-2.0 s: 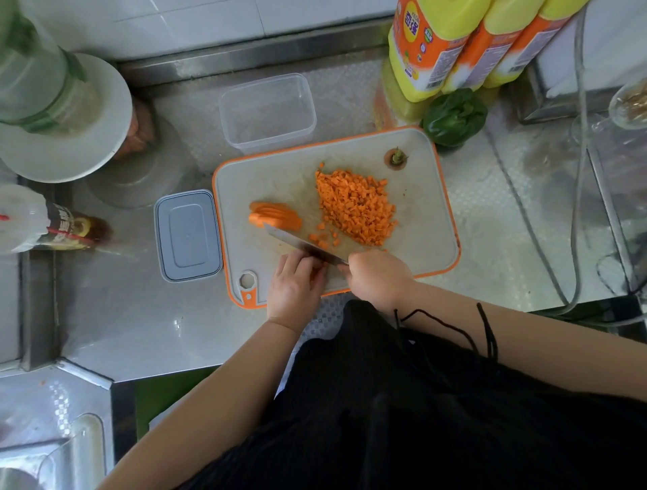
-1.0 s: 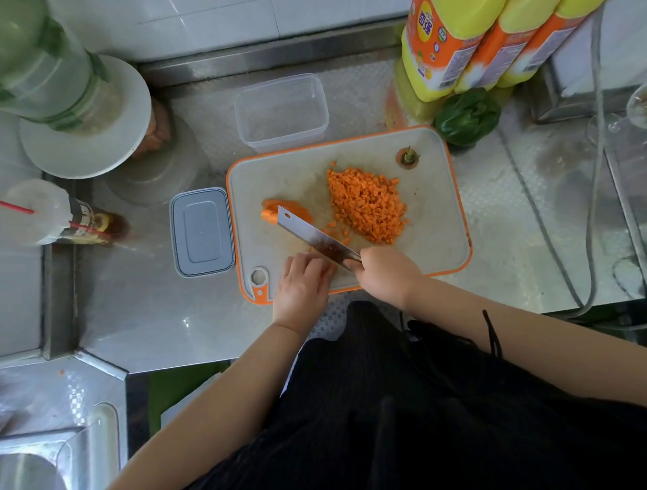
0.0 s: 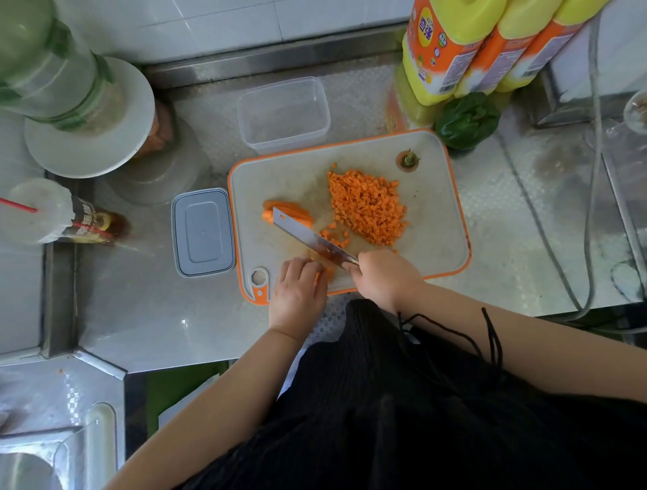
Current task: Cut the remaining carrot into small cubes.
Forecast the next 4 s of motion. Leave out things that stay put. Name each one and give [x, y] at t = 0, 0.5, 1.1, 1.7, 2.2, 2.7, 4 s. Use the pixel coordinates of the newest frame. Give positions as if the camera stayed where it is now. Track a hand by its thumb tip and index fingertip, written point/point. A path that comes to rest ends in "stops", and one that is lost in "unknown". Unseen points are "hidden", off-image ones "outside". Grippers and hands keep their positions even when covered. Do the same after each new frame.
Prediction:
steel cleaver with black handle: [316, 239] [308, 256] [311, 258] [305, 238] [299, 258] [302, 241] [288, 252]
left hand: [321, 271]/[317, 272] [324, 277]/[320, 276] [321, 282]/[319, 279] [318, 280]/[316, 277] [312, 285]/[315, 280] stops
right hand: [345, 262]/[361, 274] [359, 283]/[357, 289] [344, 278]/[360, 287] [330, 262]/[350, 278] [343, 278]/[348, 283] [330, 264]/[351, 277] [319, 268]/[338, 273]

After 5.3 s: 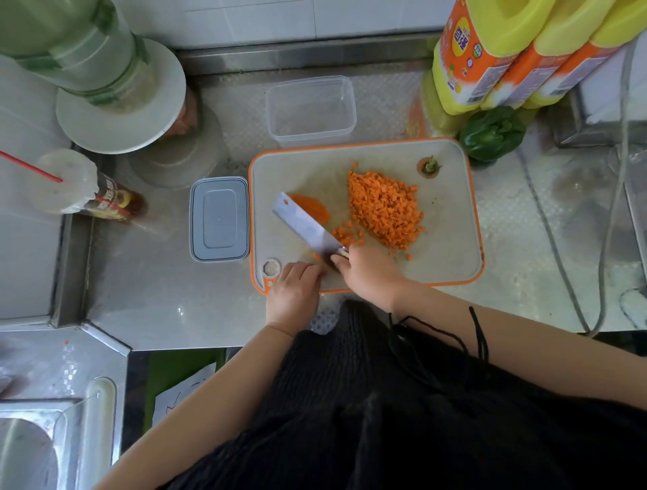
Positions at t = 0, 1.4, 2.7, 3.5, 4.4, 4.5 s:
steel cleaver with black handle: [312, 227] [374, 222] [371, 226] [388, 224] [426, 220] [423, 214]
stack of carrot slices: [309, 207] [312, 215] [305, 219] [336, 261] stops
small batch of chopped carrot: [345, 235] [334, 250] hidden hidden hidden hidden
left hand: [313, 275]/[317, 275] [308, 216]/[305, 198] [307, 223]/[302, 212] [392, 245]/[394, 213] [352, 188]/[355, 182] [355, 195]/[360, 190]
right hand: [334, 252]/[350, 261] [393, 248]/[414, 266] [389, 247]/[403, 268] [402, 254]/[420, 237] [452, 255]/[470, 249] [448, 252]/[467, 247]

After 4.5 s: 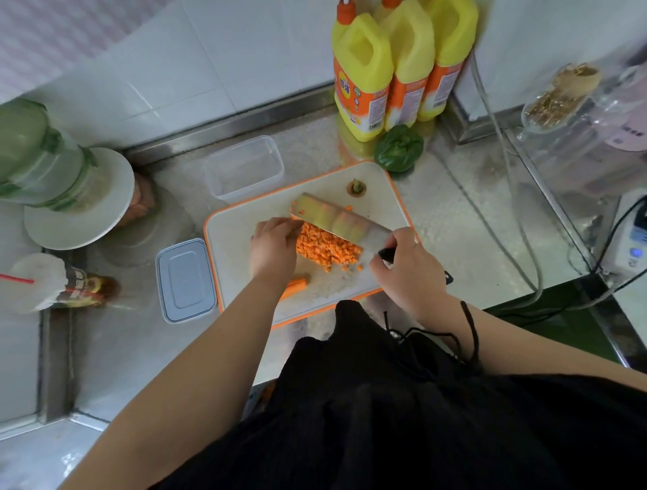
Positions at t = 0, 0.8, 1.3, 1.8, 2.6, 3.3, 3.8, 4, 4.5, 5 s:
steel cleaver with black handle: [348, 226] [292, 256] [285, 261] [290, 262] [287, 267] [286, 264] [276, 263] [269, 261] [274, 254] [276, 264]
stack of carrot slices: [293, 287] [287, 287] [286, 288] [284, 282] stops
left hand: [292, 227]/[298, 222] [283, 295]/[281, 280] [279, 297]/[282, 278] [270, 287]/[274, 275] [274, 293]/[276, 283] [271, 279]/[278, 273] [275, 278]/[278, 276] [273, 274]/[278, 275] [271, 280]/[278, 275] [271, 281]/[276, 275]
right hand: [378, 253]/[392, 244] [320, 272]/[326, 265] [310, 272]/[315, 270] [320, 268]/[329, 276] [316, 277]/[333, 286] [317, 281]/[327, 285] [310, 276]/[324, 282] [307, 273]/[314, 280] [303, 275]/[319, 281] [309, 278]/[325, 284]

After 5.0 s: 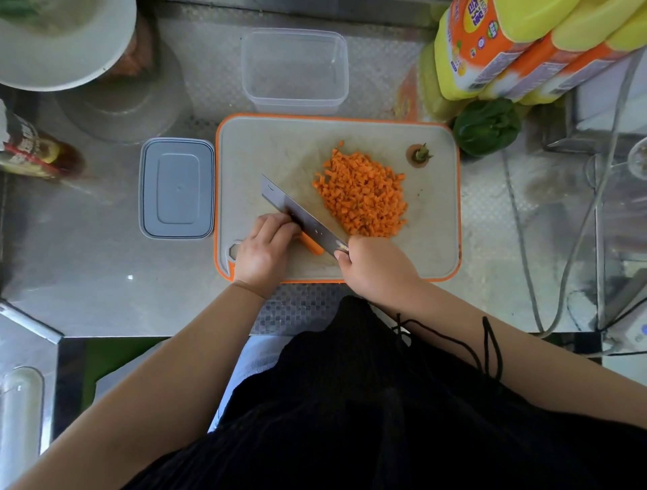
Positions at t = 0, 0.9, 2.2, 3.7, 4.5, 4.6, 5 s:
steel cleaver with black handle: [305, 218] [295, 208] [308, 211] [285, 209] [318, 203] [320, 205] [296, 227]
stack of carrot slices: [308, 240] [304, 241] [306, 237] [305, 226] [312, 240] stops
left hand: [287, 231]/[294, 226] [284, 230]/[292, 225] [283, 234]/[293, 226] [281, 233]/[291, 224] [284, 240]/[287, 235] [281, 241]/[284, 236] [198, 223]/[208, 196]
right hand: [338, 249]/[357, 265] [322, 243]/[336, 253] [337, 246]/[352, 260] [317, 247]/[328, 253] [344, 241]/[356, 252] [345, 242]/[365, 261] [336, 262]/[346, 248]

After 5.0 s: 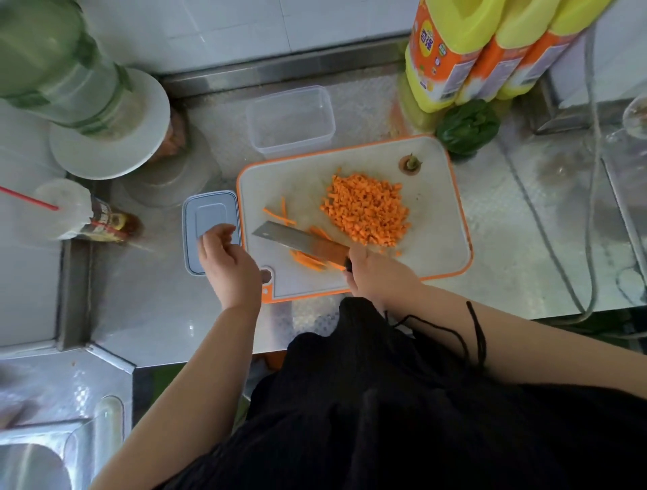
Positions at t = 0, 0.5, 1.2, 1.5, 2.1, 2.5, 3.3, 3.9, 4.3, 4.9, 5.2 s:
steel cleaver with black handle: [306, 243] [339, 196] [352, 190] [352, 191] [333, 201] [333, 222] [332, 230] [335, 224] [337, 223] [325, 227] [317, 233]
stack of carrot slices: [310, 254] [310, 254] [327, 252] [329, 252] [323, 249] [315, 241] [311, 250] [313, 249] [313, 245] [305, 241] [304, 239]
left hand: [226, 252]/[232, 230] [285, 205]/[270, 219] [314, 251]/[320, 238] [317, 273]/[333, 233] [318, 255]/[306, 246] [320, 248]/[293, 238] [307, 294]/[290, 241] [334, 266]/[289, 229] [316, 264]/[294, 233] [318, 250]/[295, 237] [311, 251]/[303, 248]
right hand: [345, 268]/[353, 255] [365, 232]/[378, 227] [377, 225]/[388, 218] [380, 228]/[392, 221] [364, 236]/[374, 228] [358, 251]/[369, 256] [359, 258]/[371, 266] [360, 251]/[373, 261] [361, 251]/[373, 262] [351, 254]/[364, 264] [349, 256]/[363, 264]

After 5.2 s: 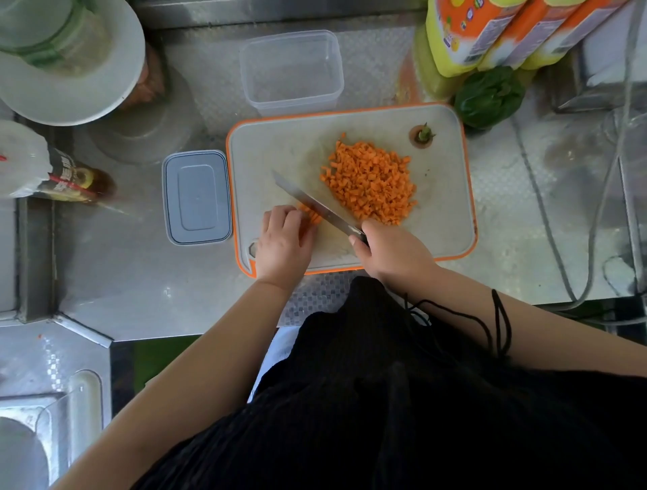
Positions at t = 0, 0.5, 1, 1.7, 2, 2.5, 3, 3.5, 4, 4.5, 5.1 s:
steel cleaver with black handle: [319, 207] [307, 201] [310, 208] [309, 201] [308, 214] [308, 190] [302, 215] [315, 193] [296, 218] [312, 203] [298, 215]
stack of carrot slices: [308, 215] [308, 216] [307, 216] [305, 218] [308, 222] [306, 226] [304, 229] [305, 231] [300, 231] [299, 236] [295, 237]
left hand: [310, 226]/[301, 222] [311, 224]/[304, 225] [308, 230]/[300, 230] [305, 227]/[299, 229] [307, 231]/[299, 231] [307, 228]/[300, 233] [307, 235]/[300, 234] [305, 234]/[300, 236] [303, 238]/[299, 238] [296, 239]/[292, 236] [301, 244]/[291, 236]
right hand: [353, 234]/[368, 244] [346, 229]/[356, 237] [349, 234]/[361, 244] [343, 231]/[357, 243] [349, 240]/[355, 249] [334, 221]/[349, 232] [348, 244]/[350, 251] [342, 227]/[357, 240] [345, 248]/[345, 254] [340, 234]/[359, 249] [335, 242]/[351, 253]

